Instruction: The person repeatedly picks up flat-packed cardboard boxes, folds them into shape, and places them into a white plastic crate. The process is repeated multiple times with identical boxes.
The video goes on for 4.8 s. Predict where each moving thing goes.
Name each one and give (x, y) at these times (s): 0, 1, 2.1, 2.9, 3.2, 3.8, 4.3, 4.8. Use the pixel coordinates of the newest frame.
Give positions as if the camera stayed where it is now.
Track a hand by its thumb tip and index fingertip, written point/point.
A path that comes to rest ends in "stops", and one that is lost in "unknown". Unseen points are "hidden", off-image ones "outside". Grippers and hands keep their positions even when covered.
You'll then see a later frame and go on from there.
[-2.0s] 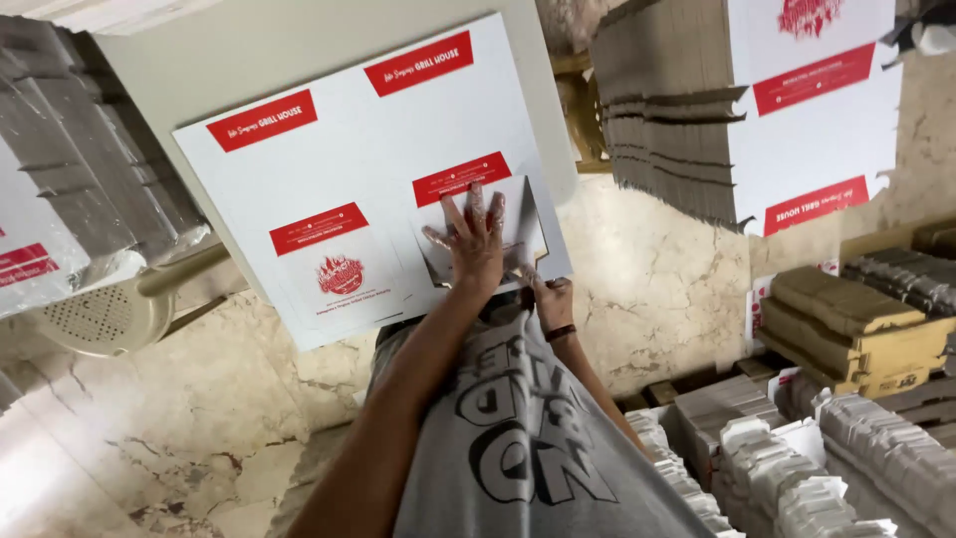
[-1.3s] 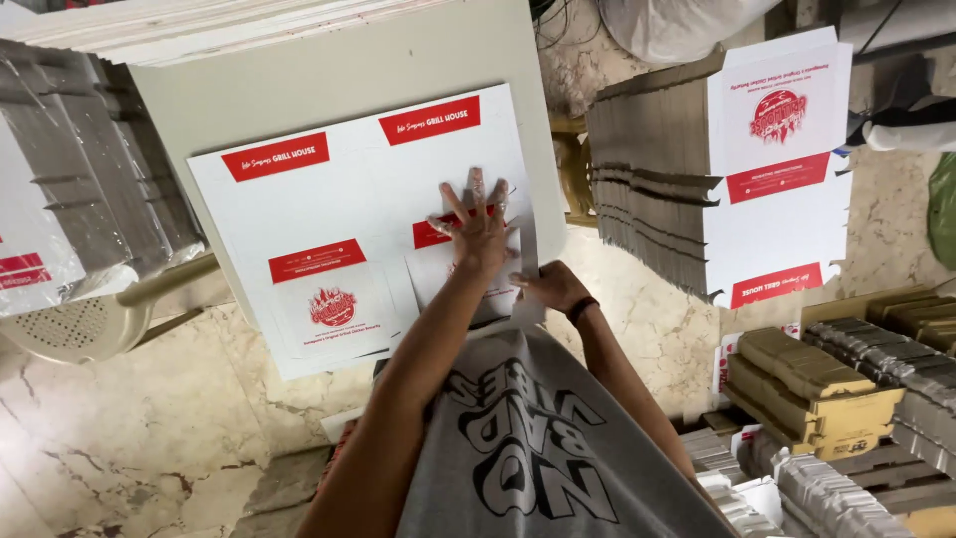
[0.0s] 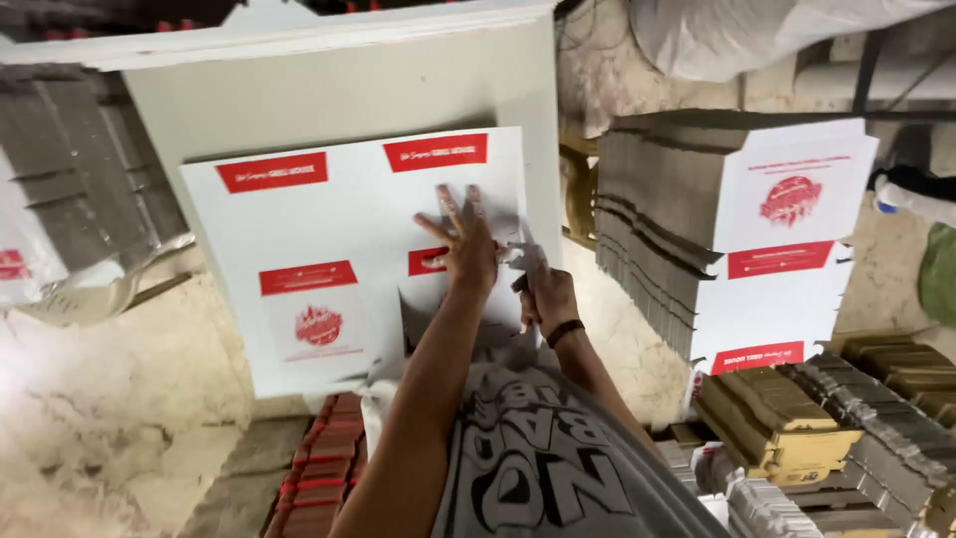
printed die-cut cardboard sheets: (366, 262) (367, 249) (377, 250) (371, 223) (372, 228) (397, 215) (400, 210) (392, 233)
red and white flat box blank: (448, 242) (451, 228) (471, 217) (475, 201) (474, 205) (488, 201) (480, 201) (486, 207)
left hand: (488, 240)/(468, 182) (492, 248)/(474, 182) (409, 268)/(413, 237) (363, 322)/(347, 261) (354, 320)/(344, 263) (344, 312)/(336, 267) (315, 325)/(321, 271) (275, 337)/(284, 333)
right hand: (532, 238)/(512, 281) (513, 225)/(531, 254) (570, 339)/(565, 333) (407, 334)/(410, 342) (379, 342)/(383, 349) (362, 344)/(364, 367) (339, 350)/(337, 347) (312, 390)/(311, 377)

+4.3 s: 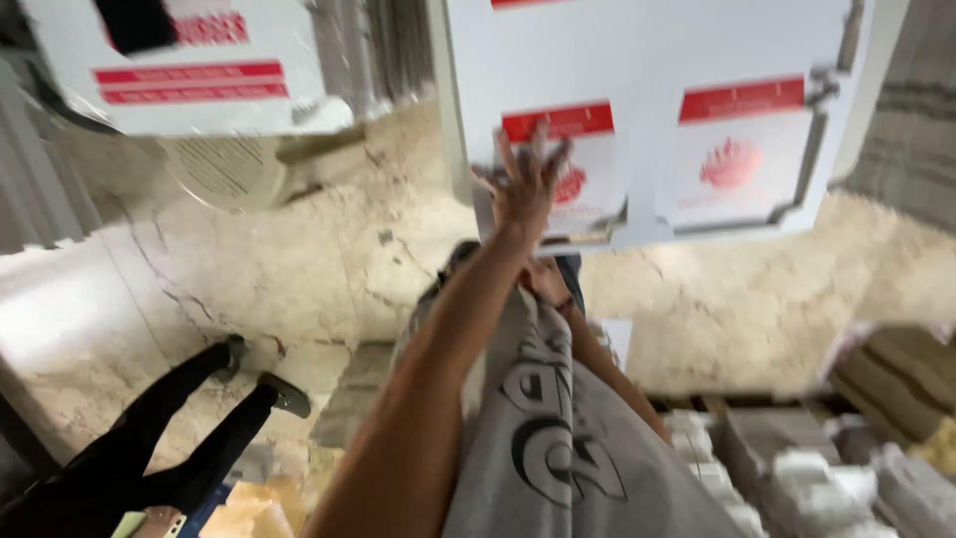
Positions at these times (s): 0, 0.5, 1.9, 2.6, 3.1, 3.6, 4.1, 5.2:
printed die-cut cardboard sheets: (650, 90) (663, 104) (669, 103) (648, 94) (661, 73) (668, 83) (655, 94) (664, 79)
red and white flat box blank: (742, 87) (761, 88) (749, 87) (749, 87) (749, 87) (749, 87) (746, 85) (731, 102)
left hand: (534, 220)/(566, 149) (495, 227)/(488, 232) (472, 149)/(501, 178) (473, 125)/(502, 151) (469, 103)/(501, 133) (478, 101)/(504, 124) (488, 183)/(507, 191) (619, 117)/(587, 32)
right hand: (521, 268)/(516, 266) (520, 295)/(515, 282) (502, 133)/(528, 174) (493, 145)/(518, 169) (471, 85)/(501, 133) (489, 110)/(504, 106) (641, 177)/(680, 198) (663, 133)/(646, 162)

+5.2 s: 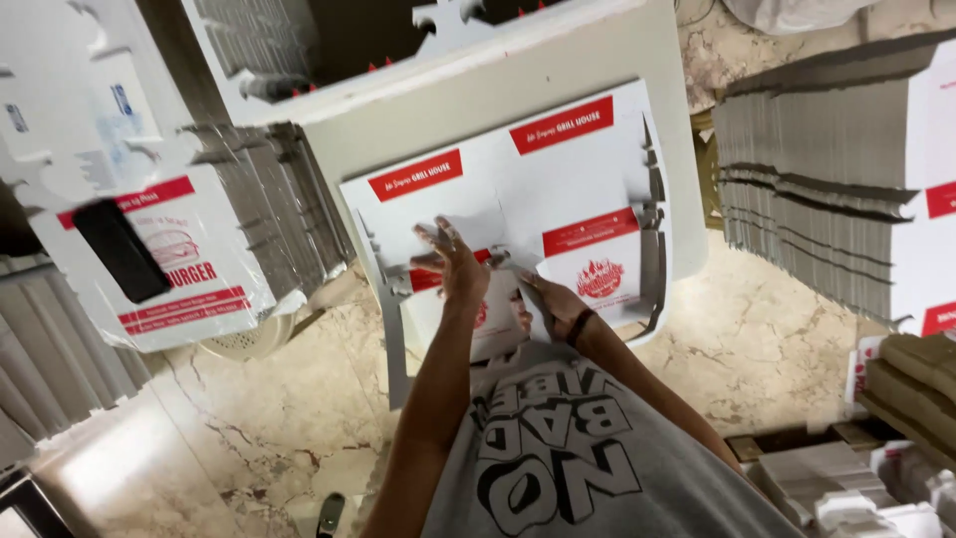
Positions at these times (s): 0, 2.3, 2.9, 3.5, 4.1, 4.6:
printed die-cut cardboard sheets: (508, 232) (504, 239) (503, 236) (498, 240) (492, 234) (487, 230)
left hand: (483, 265)/(438, 216) (525, 262)/(527, 259) (500, 242)/(527, 265) (491, 229)/(521, 249) (478, 274)/(477, 265) (485, 236)/(452, 176)
right hand: (521, 268)/(512, 293) (524, 256)/(545, 270) (516, 233)/(536, 258) (512, 243)/(535, 234) (501, 268)/(512, 283) (496, 233)/(488, 242)

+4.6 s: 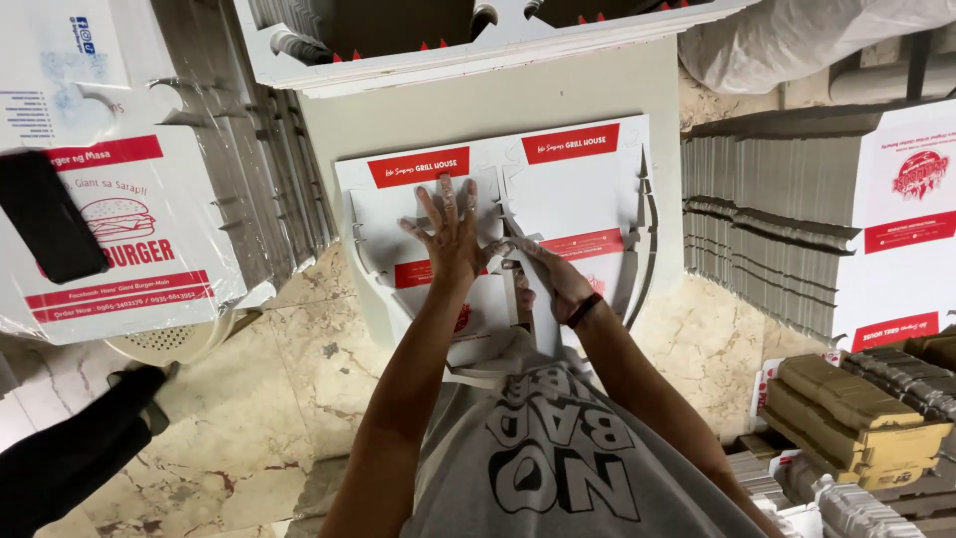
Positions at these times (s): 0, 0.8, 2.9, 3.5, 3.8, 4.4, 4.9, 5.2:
printed die-cut cardboard sheets: (505, 239) (504, 224) (558, 259) (484, 262) (484, 244) (488, 202) stops
red and white flat box blank: (575, 232) (579, 213) (626, 330) (567, 264) (565, 251) (578, 206) stops
left hand: (496, 246)/(473, 182) (500, 231)/(468, 175) (478, 359)/(474, 333) (412, 357)/(397, 361) (386, 361)/(372, 343) (594, 304)/(587, 270) (613, 311)/(605, 270) (616, 297)/(619, 253)
right hand: (520, 242)/(505, 251) (503, 250)/(501, 250) (665, 206)/(673, 189) (623, 229)/(631, 214) (630, 325)/(627, 317) (649, 264)/(652, 249) (652, 264)/(651, 257) (643, 284)/(650, 276)

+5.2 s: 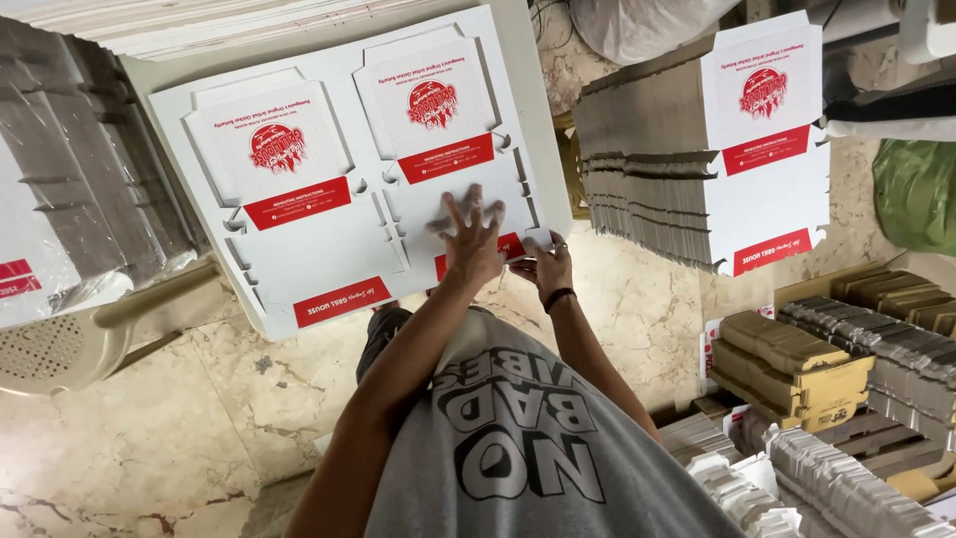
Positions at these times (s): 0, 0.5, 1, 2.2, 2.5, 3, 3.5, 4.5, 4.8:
printed die-cut cardboard sheets: (363, 176) (366, 180) (380, 185) (375, 185) (376, 184) (383, 184) (393, 191) (386, 182) (391, 183)
red and white flat box blank: (451, 169) (460, 181) (467, 177) (468, 177) (467, 180) (467, 180) (467, 179) (466, 171) (469, 169)
left hand: (499, 254)/(496, 209) (488, 273)/(508, 229) (522, 254)/(516, 206) (517, 238)/(518, 181) (513, 238)/(514, 188) (459, 264)/(488, 256) (451, 264)/(481, 261) (445, 253)/(494, 239) (449, 251)/(496, 238)
right hand: (530, 240)/(541, 234) (531, 250)/(541, 253) (553, 248)/(555, 246) (544, 244)/(563, 273) (552, 248)/(555, 277) (460, 270)/(466, 295) (472, 276)/(469, 297) (429, 294)/(432, 317) (429, 284)/(438, 299)

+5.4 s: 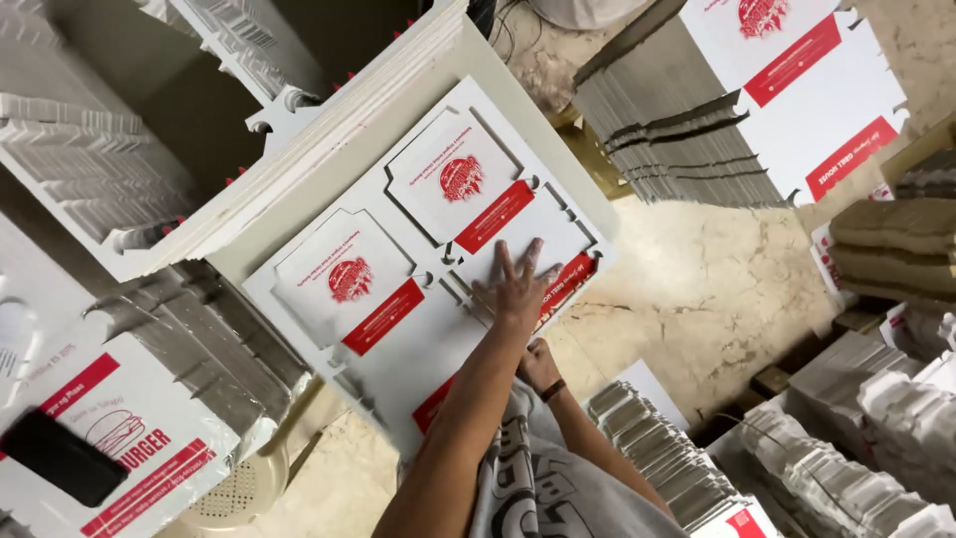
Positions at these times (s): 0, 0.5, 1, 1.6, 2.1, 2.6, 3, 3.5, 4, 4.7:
red and white flat box blank: (500, 224) (502, 226) (503, 227) (561, 208) (745, 173) (815, 63) (800, 68) (787, 74) (796, 80) (796, 80)
left hand: (526, 294)/(558, 265) (559, 305)/(555, 265) (604, 301)/(593, 281) (591, 316)/(569, 325) (616, 116)/(580, 78) (743, 28)/outside (721, 32)/outside (702, 29)/outside (512, 276)/(478, 243) (395, 426)/(383, 416)
right hand: (508, 344)/(527, 364) (606, 262)/(602, 263) (591, 271)/(577, 275) (648, 229)/(657, 251) (916, 224)/(915, 243) (913, 114)/(934, 115) (924, 85)/(915, 78) (910, 89)/(900, 89) (763, 243)/(753, 239) (491, 343)/(486, 342)

